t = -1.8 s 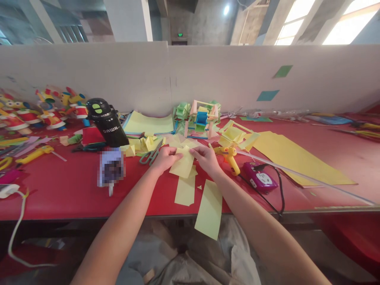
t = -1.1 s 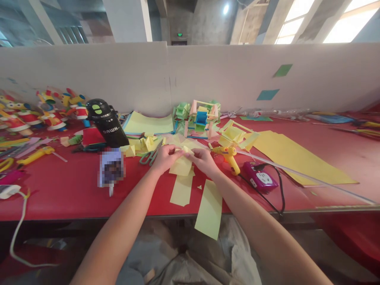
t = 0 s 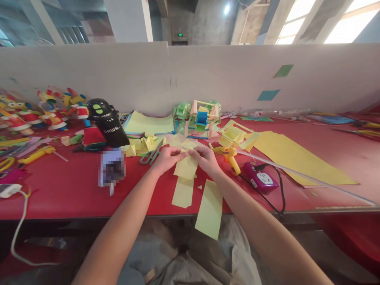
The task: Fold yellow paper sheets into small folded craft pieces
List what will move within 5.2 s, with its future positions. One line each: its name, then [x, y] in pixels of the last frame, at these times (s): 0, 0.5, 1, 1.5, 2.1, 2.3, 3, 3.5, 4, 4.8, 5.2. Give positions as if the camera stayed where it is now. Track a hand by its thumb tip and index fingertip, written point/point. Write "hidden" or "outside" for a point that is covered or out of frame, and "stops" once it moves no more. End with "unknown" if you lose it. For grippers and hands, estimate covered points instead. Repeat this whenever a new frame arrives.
yellow paper sheet with folds: [187, 161] [186, 163] [187, 162] [184, 156] [187, 157] [185, 157] [185, 150] stops
left hand: [188, 155]/[188, 154] [188, 154]/[186, 157] [189, 156]/[185, 158] [183, 149]/[181, 152] [183, 149]/[185, 143] [182, 148]/[183, 148] [182, 147]/[181, 149] [181, 151]/[179, 146] stops
right hand: [188, 150]/[193, 158] [188, 150]/[192, 157] [192, 148]/[191, 151] [190, 149]/[189, 150] [191, 150]/[194, 147] [194, 151]/[190, 147] [185, 155]/[190, 160] [190, 151]/[192, 145] [190, 151]/[192, 143] [190, 151]/[188, 141] [188, 151]/[186, 153]

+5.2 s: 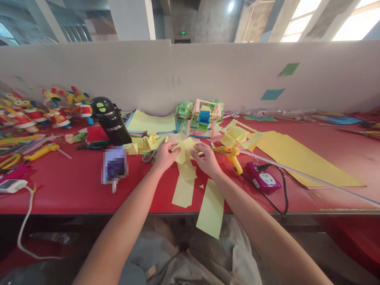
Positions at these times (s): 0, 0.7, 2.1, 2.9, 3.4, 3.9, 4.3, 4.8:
left hand: [181, 149]/[179, 145] [184, 147]/[183, 145] [184, 147]/[188, 145] [184, 147]/[184, 146] [183, 147]/[183, 145] [184, 146]/[180, 147] [184, 151]/[181, 146] [186, 153]/[183, 149]
right hand: [190, 150]/[189, 152] [187, 154]/[182, 148] [188, 153]/[184, 150] [188, 153]/[184, 150] [187, 154]/[183, 151] [187, 154]/[183, 151] [187, 154]/[184, 151] [189, 153]/[188, 154]

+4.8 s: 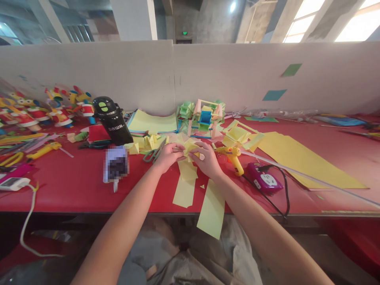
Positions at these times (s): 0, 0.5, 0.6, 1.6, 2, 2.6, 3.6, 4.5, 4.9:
left hand: [187, 153]/[184, 149] [188, 155]/[188, 151] [188, 156]/[189, 152] [188, 159]/[190, 153] [190, 160]/[190, 154] [182, 155]/[186, 152] [180, 151]/[183, 147] stops
right hand: [190, 153]/[188, 154] [189, 152]/[189, 154] [189, 153]/[190, 153] [187, 154]/[193, 155] [187, 154]/[193, 155] [187, 155]/[197, 162] [189, 152]/[192, 142] [191, 149]/[193, 156] [192, 148]/[196, 157]

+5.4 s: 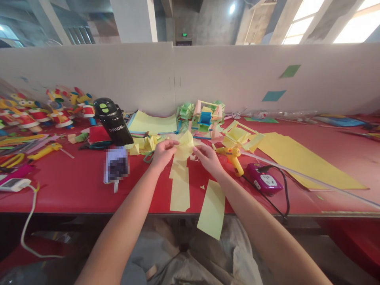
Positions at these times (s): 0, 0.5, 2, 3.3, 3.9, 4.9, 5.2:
yellow paper sheet with folds: [185, 147] [187, 148] [192, 149] stops
left hand: [176, 149]/[178, 143] [180, 150]/[181, 145] [188, 152]/[186, 152] [189, 153]/[185, 151] [189, 151]/[184, 152] [189, 150]/[185, 148] [188, 150]/[184, 148]

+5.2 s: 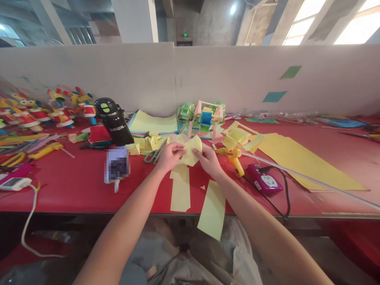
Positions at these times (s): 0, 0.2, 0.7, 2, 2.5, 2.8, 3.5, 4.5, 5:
yellow paper sheet with folds: [191, 150] [191, 151] [192, 150] [186, 146] [185, 144] [185, 145] [186, 144] [188, 148] [189, 149]

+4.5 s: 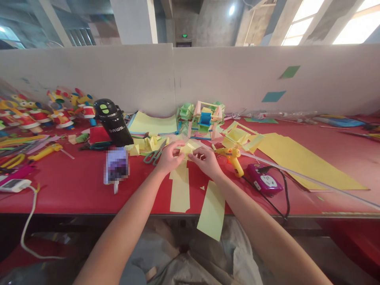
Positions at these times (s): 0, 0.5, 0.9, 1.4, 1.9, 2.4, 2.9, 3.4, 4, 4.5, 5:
left hand: [185, 155]/[186, 145] [187, 152]/[185, 148] [189, 153]/[187, 150] [192, 153]/[190, 150] [190, 153]/[191, 149] [189, 153]/[191, 149] [189, 155]/[192, 150] [190, 156]/[192, 150] [192, 155]/[192, 151] [189, 152]/[189, 150] [184, 147]/[185, 146]
right hand: [188, 154]/[192, 158] [188, 155]/[193, 159] [190, 154]/[195, 157] [193, 151]/[193, 154] [193, 152]/[193, 156] [192, 153]/[191, 156] [192, 153]/[192, 155] [192, 153]/[192, 155] [192, 153]/[192, 155] [189, 154]/[188, 155] [189, 155]/[185, 150]

